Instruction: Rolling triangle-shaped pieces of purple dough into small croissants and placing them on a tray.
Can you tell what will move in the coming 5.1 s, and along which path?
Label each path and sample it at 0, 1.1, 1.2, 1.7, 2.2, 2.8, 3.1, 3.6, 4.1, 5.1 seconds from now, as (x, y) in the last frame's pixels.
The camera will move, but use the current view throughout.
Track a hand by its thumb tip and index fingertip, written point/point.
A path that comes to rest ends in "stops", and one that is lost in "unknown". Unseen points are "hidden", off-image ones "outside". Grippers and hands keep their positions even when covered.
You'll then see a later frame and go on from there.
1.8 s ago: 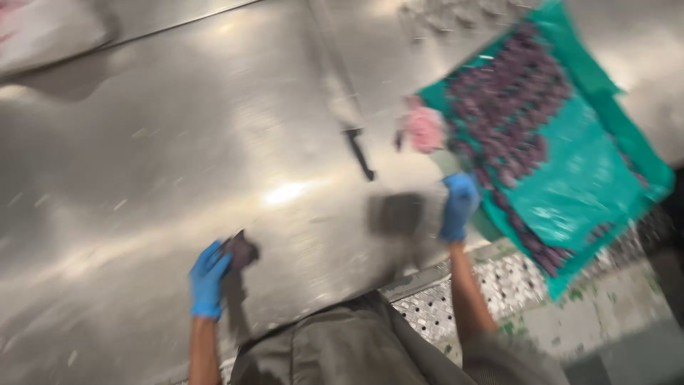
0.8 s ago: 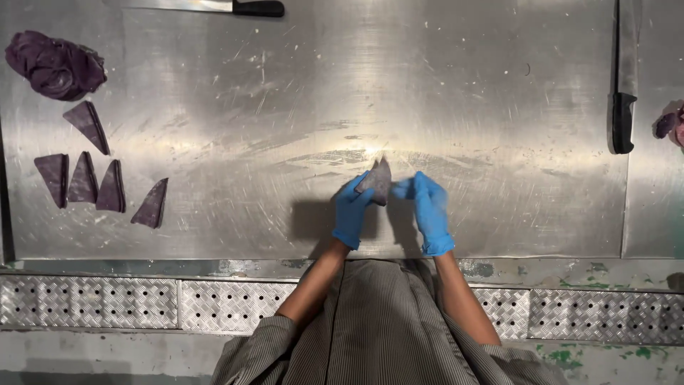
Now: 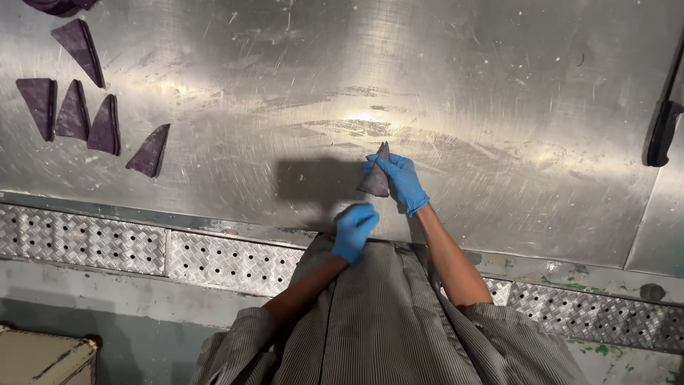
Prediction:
purple dough piece: (376, 178) (384, 148) (383, 148) (387, 160) (382, 163) (382, 160) (381, 160) (380, 161) (383, 161) (383, 156)
left hand: (372, 218)/(369, 208) (395, 219)/(388, 184) (396, 219)/(389, 184) (362, 190)/(372, 175) (359, 186)/(357, 182) (376, 175)/(370, 167) (374, 170)/(367, 159) (363, 189)/(370, 177) (372, 182)/(362, 181) (380, 180)/(375, 173)
right hand: (380, 159)/(371, 157) (399, 66)/(388, 70) (400, 65)/(390, 69) (401, 199)/(401, 183) (391, 193)/(392, 185) (389, 184)/(388, 179) (392, 188)/(387, 177) (387, 192)/(386, 177) (382, 189)/(389, 178) (383, 183)/(385, 174)

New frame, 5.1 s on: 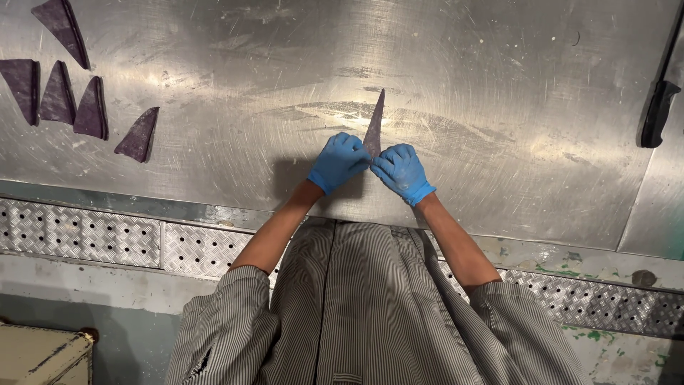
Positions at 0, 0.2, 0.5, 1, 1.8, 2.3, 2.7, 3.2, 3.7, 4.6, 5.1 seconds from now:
purple dough piece: (373, 141) (371, 141) (372, 141) (375, 137) (374, 136) (378, 130) (379, 141) (402, 144) (421, 149) (429, 161) (453, 166)
left hand: (369, 166)/(365, 159) (363, 165)/(364, 159) (366, 167)/(367, 156) (370, 159)/(370, 147) (376, 154)/(372, 140) (380, 145)/(385, 132) (371, 135)/(382, 131) (390, 147)/(398, 130) (411, 161)/(421, 144) (420, 170)/(430, 151) (442, 179)/(456, 154)
right hand: (373, 168)/(374, 160) (373, 167)/(375, 155) (373, 164)/(374, 153) (372, 163)/(374, 149) (372, 158)/(377, 142) (376, 148)/(385, 130) (385, 148)/(388, 117) (409, 153)/(414, 115) (423, 164)/(436, 117) (444, 169)/(458, 123) (458, 178)/(479, 133)

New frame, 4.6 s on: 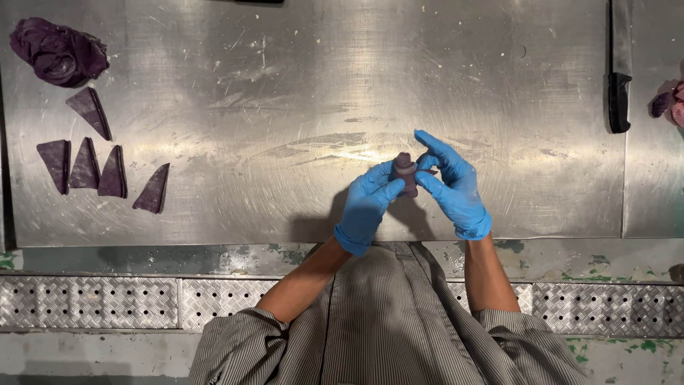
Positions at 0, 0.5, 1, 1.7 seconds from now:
purple dough piece: (404, 174) (424, 174) (479, 173) outside
left hand: (398, 184)/(405, 166) (417, 188)/(427, 164) (467, 174)/(484, 160) (479, 174)/(482, 164)
right hand: (416, 178)/(421, 136) (431, 185)/(441, 141) (488, 184)/(506, 141) (681, 196)/(681, 198)

